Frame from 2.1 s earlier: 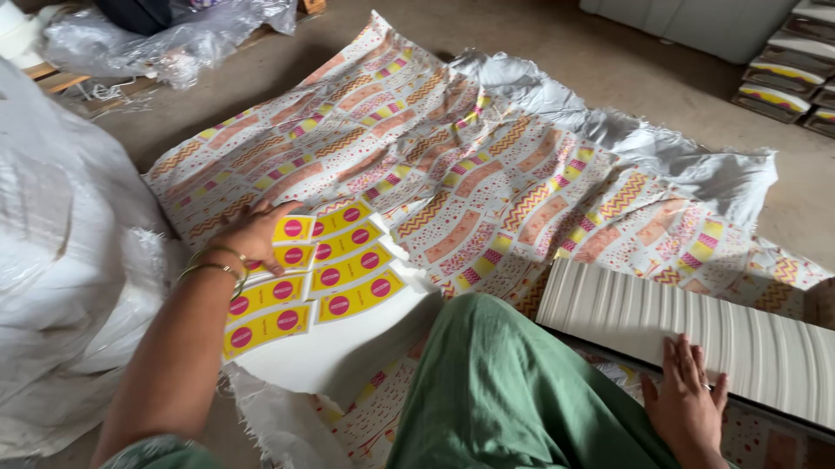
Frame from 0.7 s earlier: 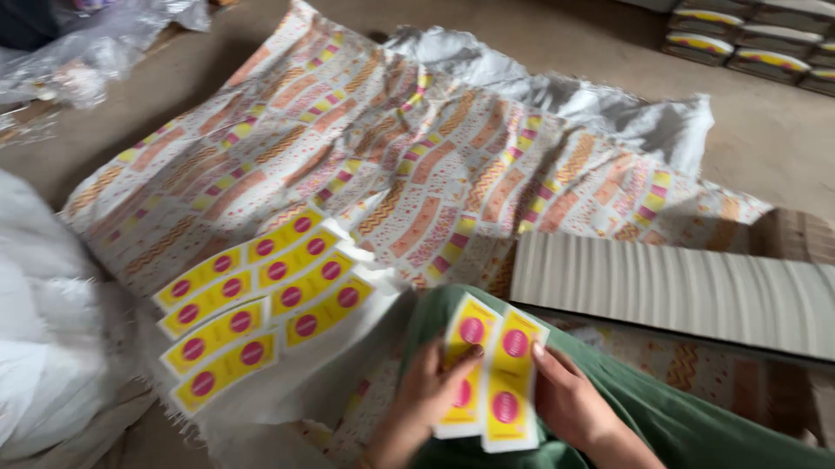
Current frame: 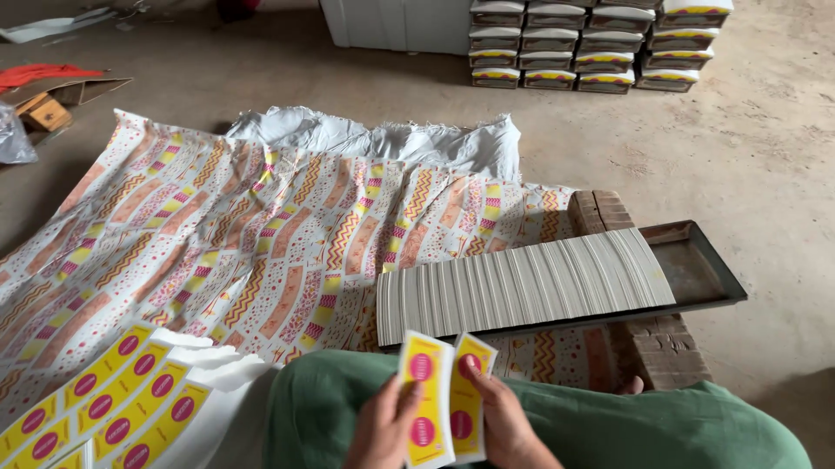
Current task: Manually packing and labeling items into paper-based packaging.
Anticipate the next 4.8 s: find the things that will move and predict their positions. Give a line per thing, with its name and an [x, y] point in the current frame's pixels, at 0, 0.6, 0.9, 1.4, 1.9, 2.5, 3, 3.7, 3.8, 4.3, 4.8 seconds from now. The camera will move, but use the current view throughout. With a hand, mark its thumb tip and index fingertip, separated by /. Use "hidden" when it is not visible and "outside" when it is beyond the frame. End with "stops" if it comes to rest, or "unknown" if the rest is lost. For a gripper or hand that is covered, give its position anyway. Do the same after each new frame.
bundle of yellow paper labels: [445, 399] [482, 387] [479, 383] [484, 383] [480, 383] [483, 394] [480, 393] [528, 385] [555, 391] outside [765, 464]
bundle of yellow paper labels: [26, 453] [26, 453] outside outside outside [470, 385] [380, 372] hidden hidden hidden hidden
left hand: [413, 385]/[420, 382] [317, 360]/[295, 332] outside/[50, 451] outside/[46, 463] outside/[62, 467] [466, 379]/[451, 381] [364, 346]/[369, 357] [526, 390]/[506, 326] [539, 406]/[542, 381] outside/[814, 462] [740, 455]/[731, 399]
right hand: [474, 362]/[442, 362] [473, 362]/[458, 346] [469, 359]/[455, 349] [470, 358]/[461, 346] [478, 353]/[458, 342] [474, 376]/[463, 373] [476, 366]/[457, 343] [563, 351]/[516, 328] [580, 366]/[557, 336] outside outside/[804, 461]

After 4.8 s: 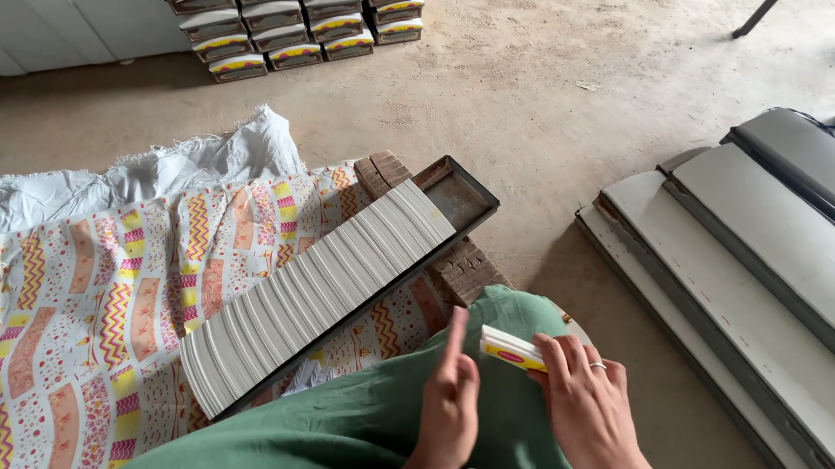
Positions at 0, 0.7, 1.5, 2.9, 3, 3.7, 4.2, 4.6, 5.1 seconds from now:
bundle of yellow paper labels: [519, 352] [563, 372] [528, 354] [428, 161] [425, 170] [426, 204] [428, 211] [420, 208] [420, 208]
left hand: [488, 368]/[478, 318] [542, 317]/[526, 290] [417, 298]/[442, 275] [358, 318]/[341, 290] [341, 329]/[333, 306] unknown
right hand: [533, 373]/[538, 335] [662, 356]/[634, 368] [568, 382]/[556, 349] [441, 167]/[442, 168] [440, 174]/[444, 175] [422, 207]/[429, 202] [429, 199]/[429, 203] [430, 207]/[420, 207] [430, 204]/[421, 204]

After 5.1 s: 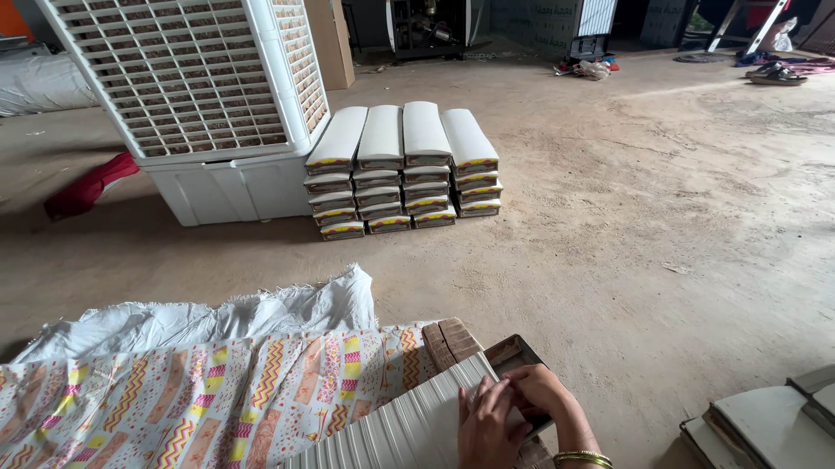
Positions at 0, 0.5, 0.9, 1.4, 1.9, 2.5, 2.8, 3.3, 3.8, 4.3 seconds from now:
left hand: [526, 433]/[513, 390] [485, 392]/[462, 360] [513, 411]/[482, 361] [500, 390]/[487, 351] [496, 391]/[474, 352] [495, 388]/[476, 352] [494, 387]/[475, 357] [497, 389]/[483, 348] [498, 389]/[484, 354] outside/[349, 458]
right hand: [514, 380]/[503, 378] [515, 376]/[505, 371] [512, 376]/[507, 368] [519, 388]/[500, 365] [497, 369]/[501, 363] [494, 363]/[499, 364] [496, 359]/[499, 359] [497, 356]/[497, 361] [504, 370]/[499, 361] [508, 355]/[509, 354]

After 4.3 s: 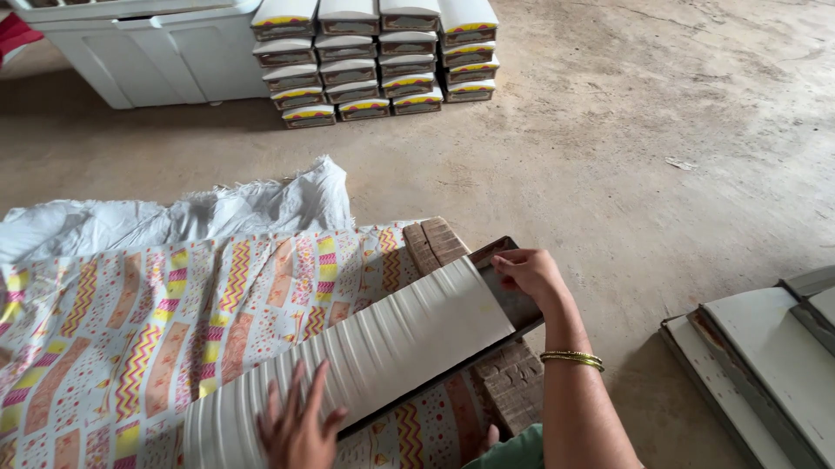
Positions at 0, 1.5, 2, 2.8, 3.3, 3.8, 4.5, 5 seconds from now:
bundle of yellow paper labels: hidden outside outside outside outside [498, 287] [490, 293] [490, 289]
left hand: [349, 406]/[324, 362] outside outside outside [529, 457]/[542, 447] [352, 406]/[342, 375] [486, 359]/[482, 337] [523, 332]/[491, 272]
right hand: [495, 258]/[495, 257] outside outside outside outside [504, 268]/[508, 267] [500, 267]/[499, 267] [494, 272]/[488, 268]

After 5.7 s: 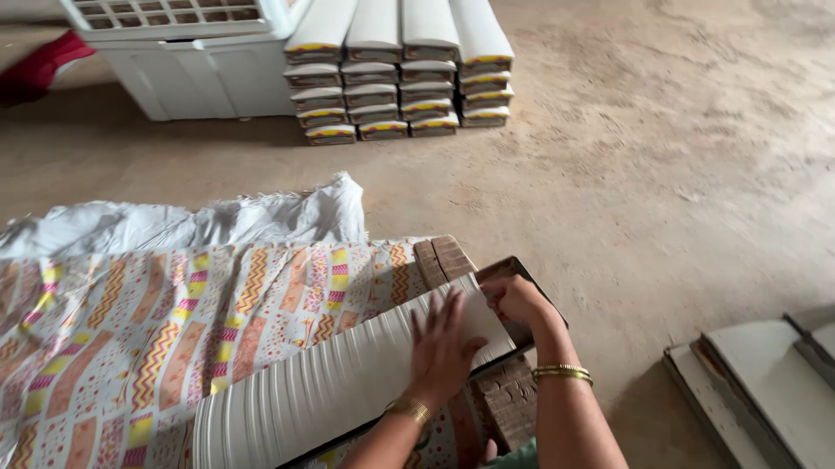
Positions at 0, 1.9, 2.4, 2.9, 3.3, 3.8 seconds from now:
left hand: [485, 341]/[456, 292] outside outside outside outside outside

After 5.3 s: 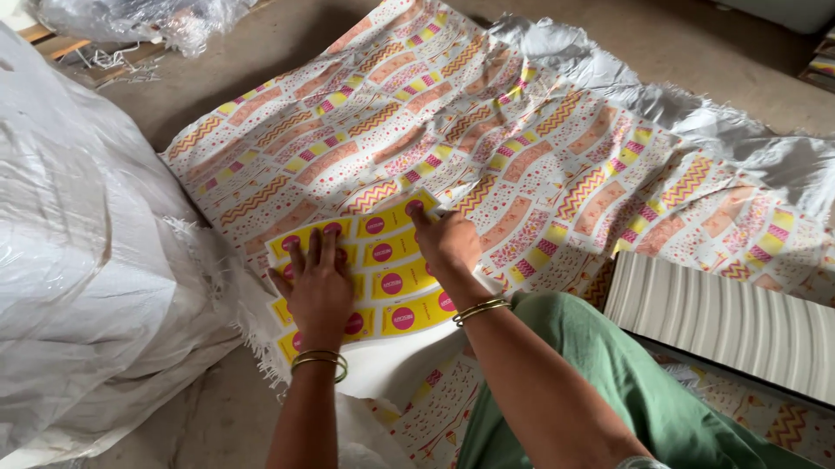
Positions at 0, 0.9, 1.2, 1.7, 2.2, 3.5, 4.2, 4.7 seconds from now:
bundle of yellow paper labels: [412, 294] [414, 295] [422, 302] [429, 286] [426, 285] [435, 295] [419, 277] [487, 261]
left hand: [338, 264]/[333, 230] [334, 259]/[328, 229] [374, 238]/[374, 211] [404, 232]/[415, 207] [390, 235]/[410, 211] [344, 247]/[342, 228] [344, 266]/[339, 241] [342, 271]/[339, 237]
right hand: [406, 204]/[429, 240] [424, 269]/[432, 261] [423, 273]/[436, 271] [418, 266]/[432, 251] [405, 272]/[416, 254] [427, 281]/[435, 280] [417, 266]/[428, 249] [472, 246]/[482, 231]

